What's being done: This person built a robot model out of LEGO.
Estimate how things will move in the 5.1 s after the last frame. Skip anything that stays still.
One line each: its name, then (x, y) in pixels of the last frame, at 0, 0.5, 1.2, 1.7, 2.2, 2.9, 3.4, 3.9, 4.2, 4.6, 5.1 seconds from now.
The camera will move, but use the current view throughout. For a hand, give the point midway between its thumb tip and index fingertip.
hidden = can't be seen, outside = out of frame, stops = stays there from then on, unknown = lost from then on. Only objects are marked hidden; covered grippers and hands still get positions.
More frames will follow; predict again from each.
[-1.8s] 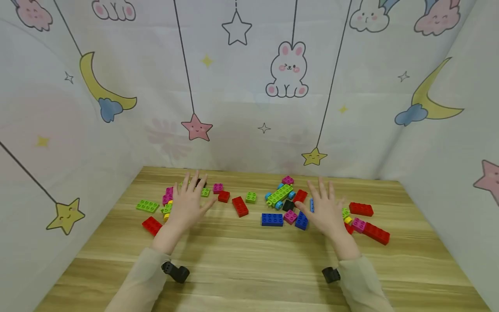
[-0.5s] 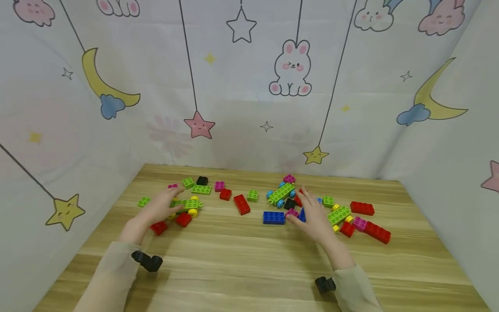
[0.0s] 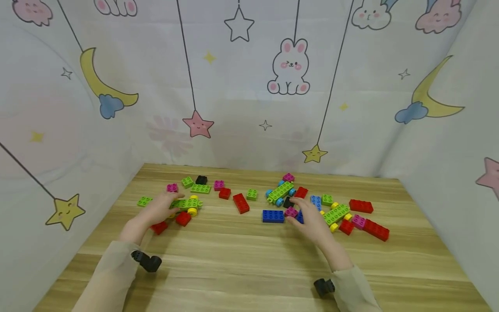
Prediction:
green LEGO car base with yellow wheels: (185, 205) (185, 204) (187, 198) (204, 199) (222, 219) (235, 234) (238, 238) (237, 240) (235, 241) (235, 242) (238, 244)
left hand: (181, 201) (180, 202) (182, 197) (199, 200) (217, 221) (230, 235) (233, 240) (236, 239) (230, 227) (225, 232) (231, 236)

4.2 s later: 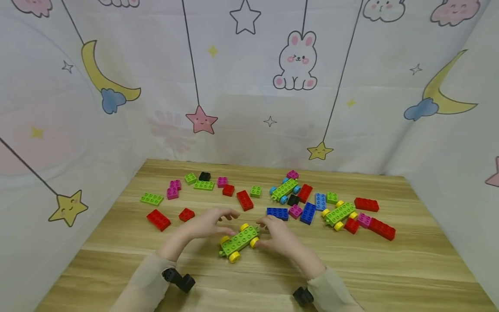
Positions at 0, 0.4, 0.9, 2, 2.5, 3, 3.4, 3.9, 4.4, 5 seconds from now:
green LEGO car base with yellow wheels: (239, 241) (239, 241) (243, 243) (248, 246) stops
left hand: (234, 225) (229, 230) (235, 234) (243, 239) stops
right hand: (251, 232) (251, 235) (250, 236) (248, 236) (249, 236) (254, 229) (274, 211) (296, 203) (292, 206) (290, 209)

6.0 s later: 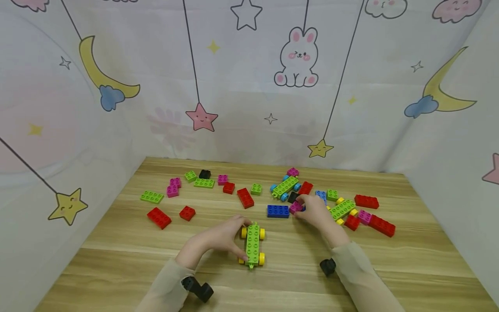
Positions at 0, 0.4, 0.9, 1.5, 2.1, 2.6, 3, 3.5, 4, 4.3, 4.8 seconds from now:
small magenta LEGO brick: (296, 207) (296, 200) (277, 203) (257, 219) (254, 229) (254, 232) stops
right hand: (290, 205) (289, 200) (271, 202) (252, 217) (248, 227) (248, 230) stops

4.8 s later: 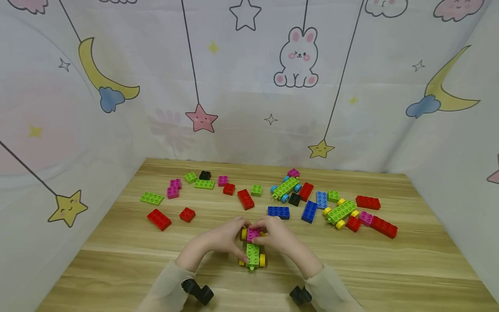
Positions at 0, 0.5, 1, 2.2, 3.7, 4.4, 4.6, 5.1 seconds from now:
left hand: (248, 240) (248, 240) (247, 239) (238, 229) (154, 190) (152, 193) stops

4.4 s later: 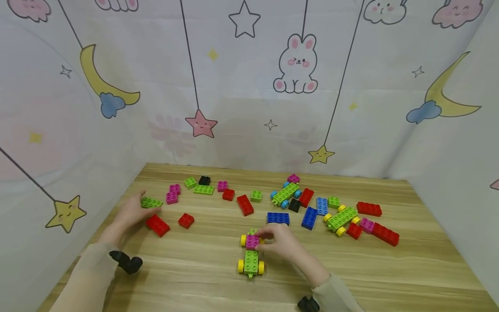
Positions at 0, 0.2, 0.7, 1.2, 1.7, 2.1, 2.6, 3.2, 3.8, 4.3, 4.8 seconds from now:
flat lime green LEGO plate: (152, 203) (152, 203) (152, 203) (151, 202) (155, 193) (182, 189) (217, 203) (243, 225) (249, 236) (251, 241) (252, 242)
left hand: (151, 198) (151, 199) (150, 200) (148, 200) (155, 192) (180, 187) (214, 199) (240, 220) (247, 229) (248, 233) (246, 239)
right hand: (251, 240) (251, 240) (251, 239) (251, 240) (251, 238) (251, 238) (251, 238) (251, 227) (248, 234) (248, 239) (250, 241)

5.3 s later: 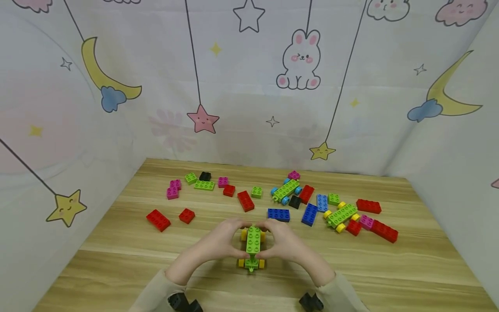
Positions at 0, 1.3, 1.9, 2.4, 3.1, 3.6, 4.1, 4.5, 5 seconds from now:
left hand: (248, 237) (248, 238) (247, 238) (247, 239) (247, 239) (247, 239) (245, 233) (231, 201) (225, 187)

